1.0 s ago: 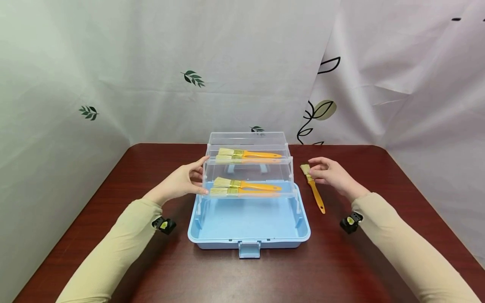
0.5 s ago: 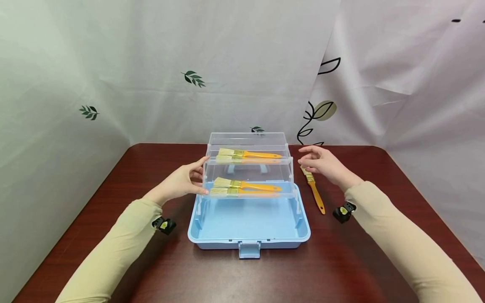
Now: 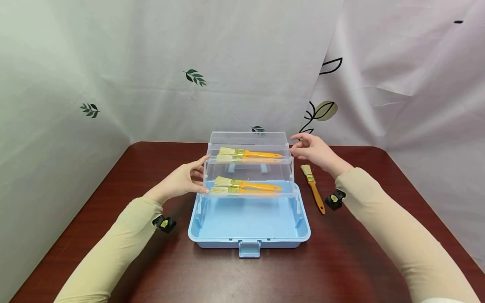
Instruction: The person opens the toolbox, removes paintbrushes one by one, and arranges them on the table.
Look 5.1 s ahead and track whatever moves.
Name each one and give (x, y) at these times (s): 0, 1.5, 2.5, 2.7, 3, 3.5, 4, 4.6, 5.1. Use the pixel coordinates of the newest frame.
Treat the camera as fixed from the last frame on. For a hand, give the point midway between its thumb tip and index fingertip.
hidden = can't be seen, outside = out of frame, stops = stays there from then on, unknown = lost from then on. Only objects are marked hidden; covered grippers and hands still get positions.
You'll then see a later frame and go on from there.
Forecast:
orange-handled paintbrush: (249, 154) (249, 154) (249, 153) (249, 152) (249, 153) (249, 153) (249, 151) (248, 140) (251, 131)
right hand: (288, 144) (253, 151) (253, 151) (253, 151) (254, 152) (253, 153) (253, 153) (252, 144) (252, 138)

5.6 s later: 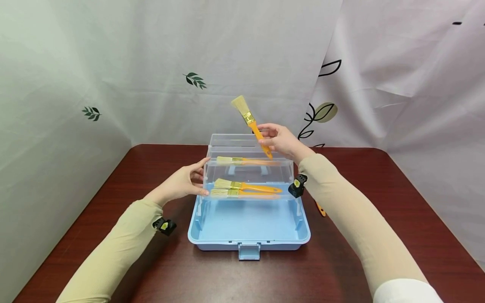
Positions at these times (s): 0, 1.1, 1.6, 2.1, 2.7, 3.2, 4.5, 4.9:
orange-handled paintbrush: (254, 128) (270, 141) (283, 142) (303, 146) (324, 163) (330, 179) (327, 187) (325, 188)
right hand: (254, 134) (269, 144) (283, 144) (304, 148) (324, 164) (330, 180) (327, 191) (325, 192)

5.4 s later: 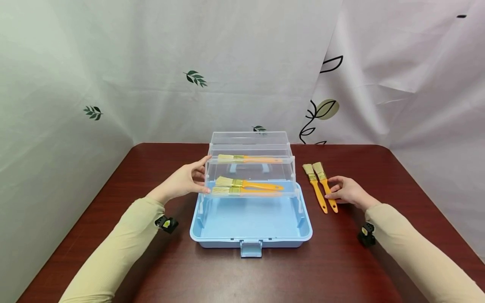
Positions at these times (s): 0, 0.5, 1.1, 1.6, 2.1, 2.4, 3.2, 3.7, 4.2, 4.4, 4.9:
right hand: (326, 191) (328, 190) (326, 181) (322, 168) (310, 152) (299, 142) (272, 130) (257, 142) (252, 150) (253, 152) (253, 154)

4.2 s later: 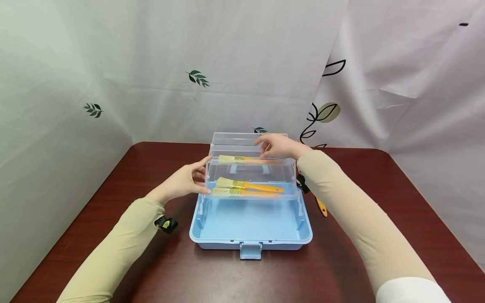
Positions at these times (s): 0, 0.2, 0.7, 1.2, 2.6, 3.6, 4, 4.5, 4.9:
orange-handled paintbrush: (251, 161) (251, 161) (251, 161) (252, 160) (253, 157) (251, 145) (253, 129) (255, 131) (267, 133)
right hand: (254, 151) (254, 154) (255, 155) (255, 157) (255, 156) (253, 147) (253, 131) (254, 132) (265, 133)

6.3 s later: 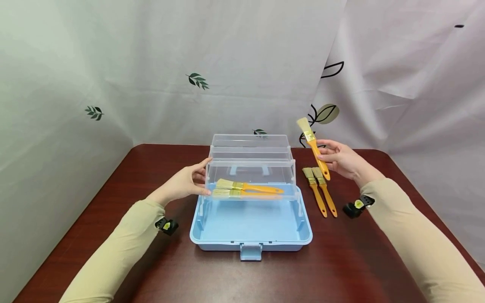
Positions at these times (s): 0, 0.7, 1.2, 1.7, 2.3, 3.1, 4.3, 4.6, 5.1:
orange-handled paintbrush: (315, 149) (338, 172) (340, 183) (339, 188) (336, 188) stops
right hand: (315, 149) (336, 171) (341, 182) (339, 187) (335, 190) (336, 192) (327, 174) (317, 170) (299, 165)

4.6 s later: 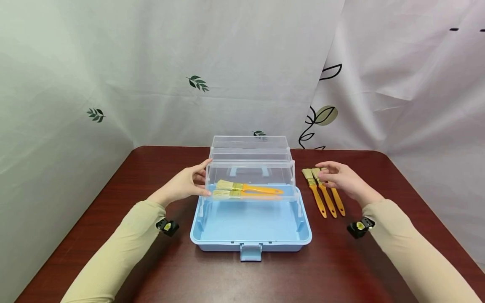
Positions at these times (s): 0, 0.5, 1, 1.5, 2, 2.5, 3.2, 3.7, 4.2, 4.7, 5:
right hand: (316, 171) (298, 166) (276, 163) (255, 174) (250, 182) (250, 185) (248, 186) (247, 189) (248, 188) stops

